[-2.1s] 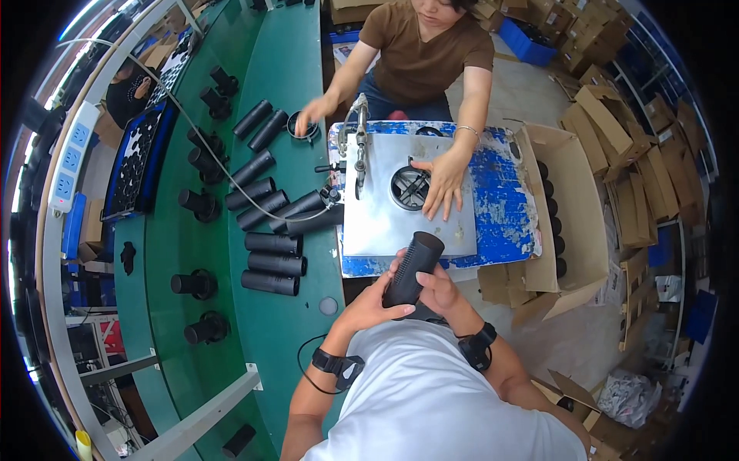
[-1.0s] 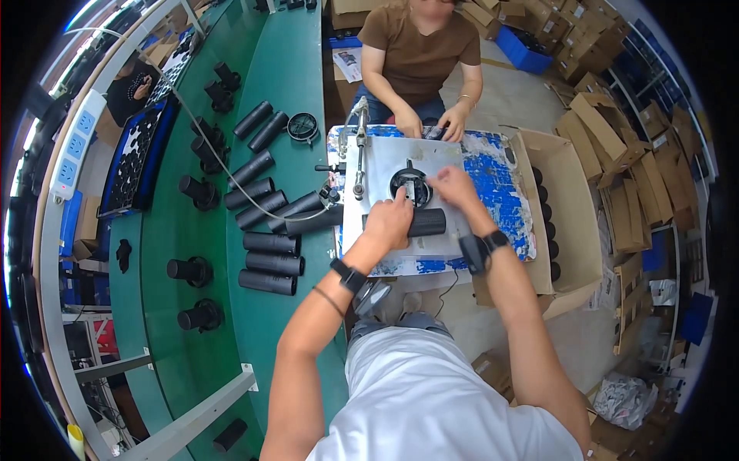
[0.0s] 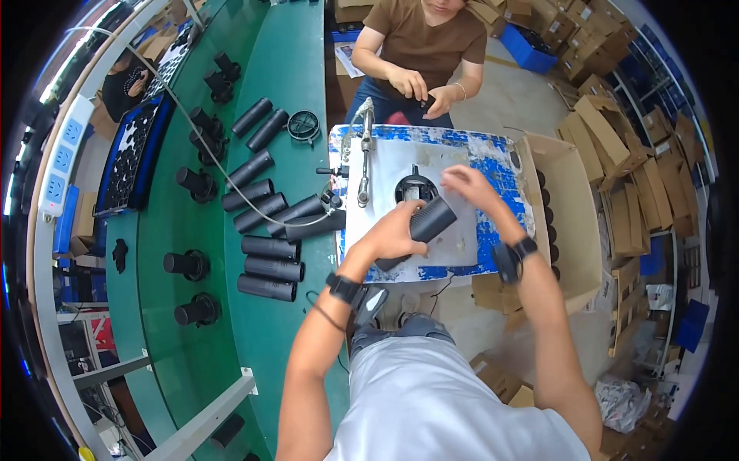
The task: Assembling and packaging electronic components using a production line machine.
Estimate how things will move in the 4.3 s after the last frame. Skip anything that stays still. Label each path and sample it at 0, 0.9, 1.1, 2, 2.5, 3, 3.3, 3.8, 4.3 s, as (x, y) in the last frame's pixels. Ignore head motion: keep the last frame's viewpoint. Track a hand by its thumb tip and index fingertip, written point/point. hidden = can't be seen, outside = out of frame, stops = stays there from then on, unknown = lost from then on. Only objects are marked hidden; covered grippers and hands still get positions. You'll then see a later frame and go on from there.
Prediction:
black perforated microphone tube: (418, 232) (438, 177) (421, 184) (429, 190) (425, 183) (325, 194) (296, 229) (311, 262) (297, 267)
black shock mount ring: (416, 192) (416, 192) (416, 192) (416, 192) (407, 195) (307, 263) (301, 305) (323, 324) (296, 285)
left hand: (424, 251)/(420, 210) (392, 262)/(409, 268) (389, 276)/(402, 279) (325, 169)/(320, 172) (314, 174)/(307, 175) (329, 307)/(256, 233) (278, 377)/(291, 291) (259, 353)/(312, 290) (263, 338)/(219, 313)
right hand: (444, 179)/(441, 177) (439, 169)/(443, 151) (409, 187)/(412, 167) (413, 191)/(420, 172) (419, 179)/(424, 162) (239, 286)/(222, 159) (210, 374)/(171, 219) (251, 373)/(194, 242) (269, 341)/(232, 287)

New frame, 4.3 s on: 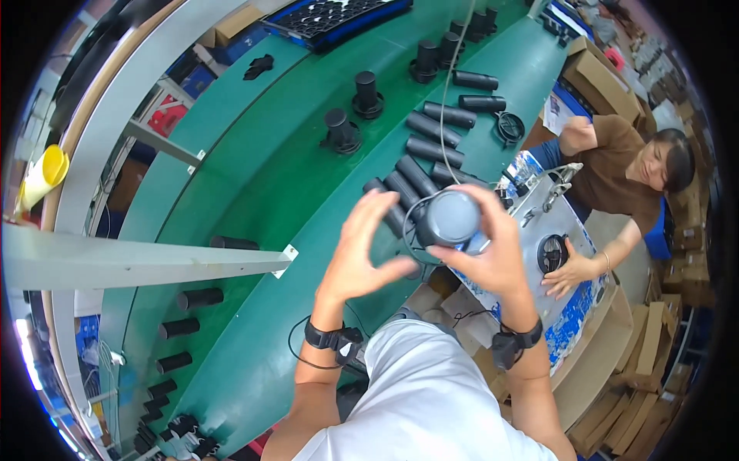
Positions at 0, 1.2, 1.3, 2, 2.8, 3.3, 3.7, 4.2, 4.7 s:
black perforated microphone tube: (447, 220) (303, 145) stops
black shock mount ring: (431, 232) (311, 156) stops
black perforated microphone tube: (234, 243) (234, 243) (234, 243) (326, 333) (556, 312) (537, 309) (537, 309) (584, 273) (571, 256)
left hand: (406, 247)/(388, 191) (218, 254)/(208, 253) (223, 242)/(208, 240) (311, 315)/(306, 296) (534, 286)/(537, 274) (531, 268)/(534, 257) (533, 271)/(531, 261) (525, 264)/(539, 253) (514, 262)/(521, 259)
right hand: (433, 256)/(453, 187) (457, 301)/(451, 293) (454, 301)/(448, 292) (403, 319)/(397, 295) (586, 315)/(594, 297) (547, 255)/(580, 235) (552, 258)/(576, 242) (577, 256)/(604, 248) (564, 250)/(586, 240)

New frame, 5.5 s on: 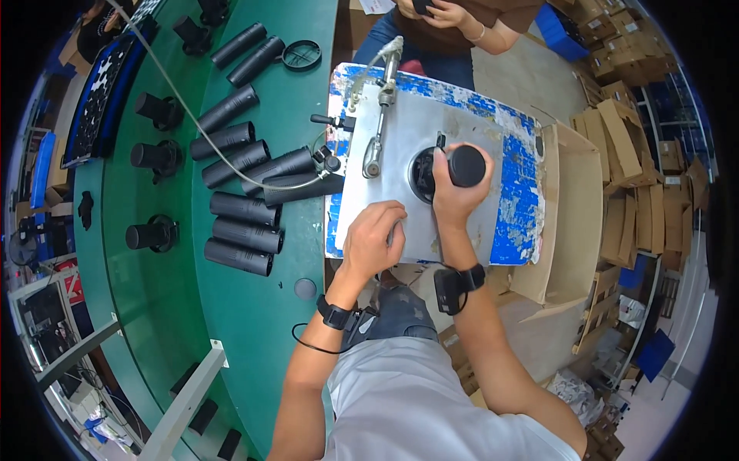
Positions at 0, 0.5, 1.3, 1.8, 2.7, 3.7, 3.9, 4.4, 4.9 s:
black perforated microphone tube: (457, 168) (462, 175) (458, 171) (494, 148) (151, 292) (148, 269) stops
black shock mount ring: (432, 175) (432, 175) (432, 175) (431, 182) (165, 289) (163, 265) stops
black perforated microphone tube: (186, 381) (186, 381) (186, 381) (186, 381) (186, 381) (180, 326) (180, 310) (237, 298) (238, 297)
left hand: (397, 224)/(402, 217) (370, 219)/(379, 215) (317, 121)/(318, 122) (313, 217)/(291, 166) (134, 284)/(133, 289) (167, 340)/(160, 335) (179, 330)/(158, 320) (244, 313)/(218, 301) (239, 309)/(225, 288)
right hand: (436, 157)/(461, 144) (439, 166)/(461, 151) (441, 161)/(462, 145) (541, 191)/(523, 88) (364, 280)/(352, 259) (413, 286)/(409, 274) (408, 285)/(404, 272) (425, 296)/(420, 286) (414, 306)/(412, 294)

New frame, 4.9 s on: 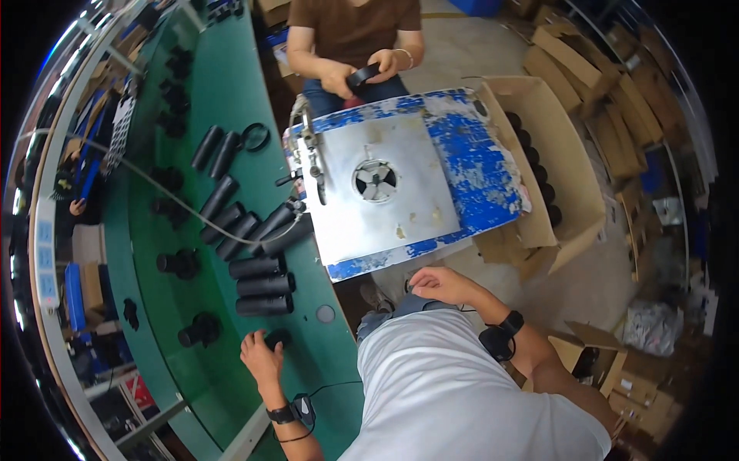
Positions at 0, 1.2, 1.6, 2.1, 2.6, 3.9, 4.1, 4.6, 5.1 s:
stack of black shock mount rings: hidden (526, 230) (519, 234) (516, 234) (521, 236) (518, 237) (524, 233) (560, 170) (446, 168)
left hand: (278, 348)/(262, 334) (341, 366)/(336, 368) (351, 377)/(346, 380) (364, 379)/(361, 382) (362, 385)/(361, 388) (370, 376)/(368, 378) (369, 378)/(366, 381) (367, 370)/(368, 370) (382, 370)/(382, 370)
right hand: (416, 292)/(413, 284) (515, 225)/(522, 216) (504, 242)/(513, 225) (501, 246)/(512, 224) (505, 246)/(516, 223) (511, 239)/(513, 226) (518, 236)/(518, 224) (563, 177)/(570, 157) (459, 176)/(462, 151)

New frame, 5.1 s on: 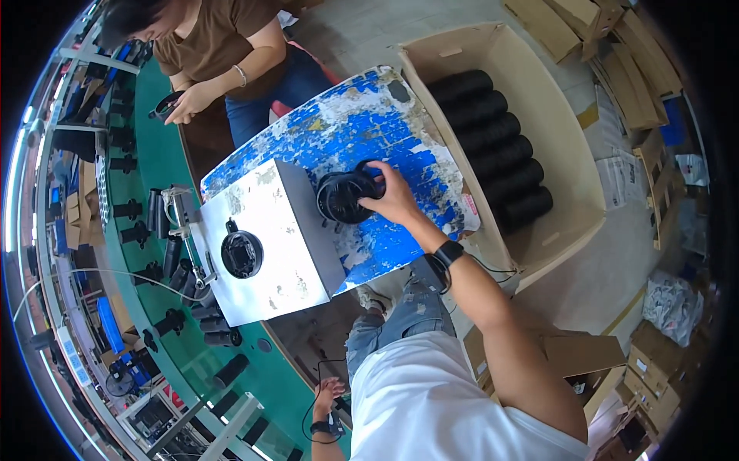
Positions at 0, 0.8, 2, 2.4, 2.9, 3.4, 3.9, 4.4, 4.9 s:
stack of black shock mount rings: hidden (523, 212) (488, 228) (494, 155) (414, 180) (420, 182) stops
left hand: (332, 382)/(337, 379) (315, 385)/(317, 384) (310, 376)/(317, 379) (333, 368)/(340, 366) (348, 358)/(351, 358) (401, 282)/(404, 278) (328, 330)/(331, 327) (313, 342)/(318, 347) (312, 344)/(318, 343)
right hand: (366, 203)/(371, 167) (508, 209)/(521, 192) (489, 229)/(496, 210) (507, 180)/(508, 131) (425, 169)/(430, 140) (452, 201)/(464, 186) (529, 211)/(530, 212) (528, 215)/(547, 198) (520, 208)/(522, 197)

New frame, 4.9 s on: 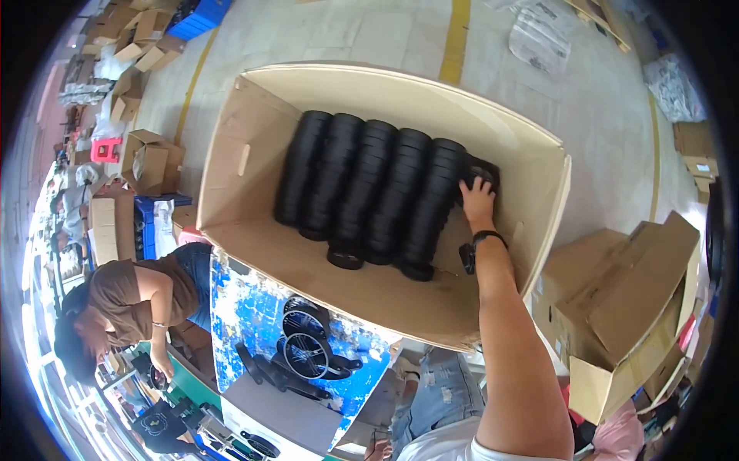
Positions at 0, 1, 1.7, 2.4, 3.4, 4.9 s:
stack of black shock mount rings: (479, 177) (242, 304) (267, 280) stops
left hand: (382, 440)/(390, 433) (413, 418)/(417, 416) (415, 445)/(416, 439) outside outside outside
right hand: (475, 191)/(468, 177) (245, 299)/(242, 295) (259, 283)/(256, 258) (283, 444)/(282, 437) (267, 410)/(272, 401) outside

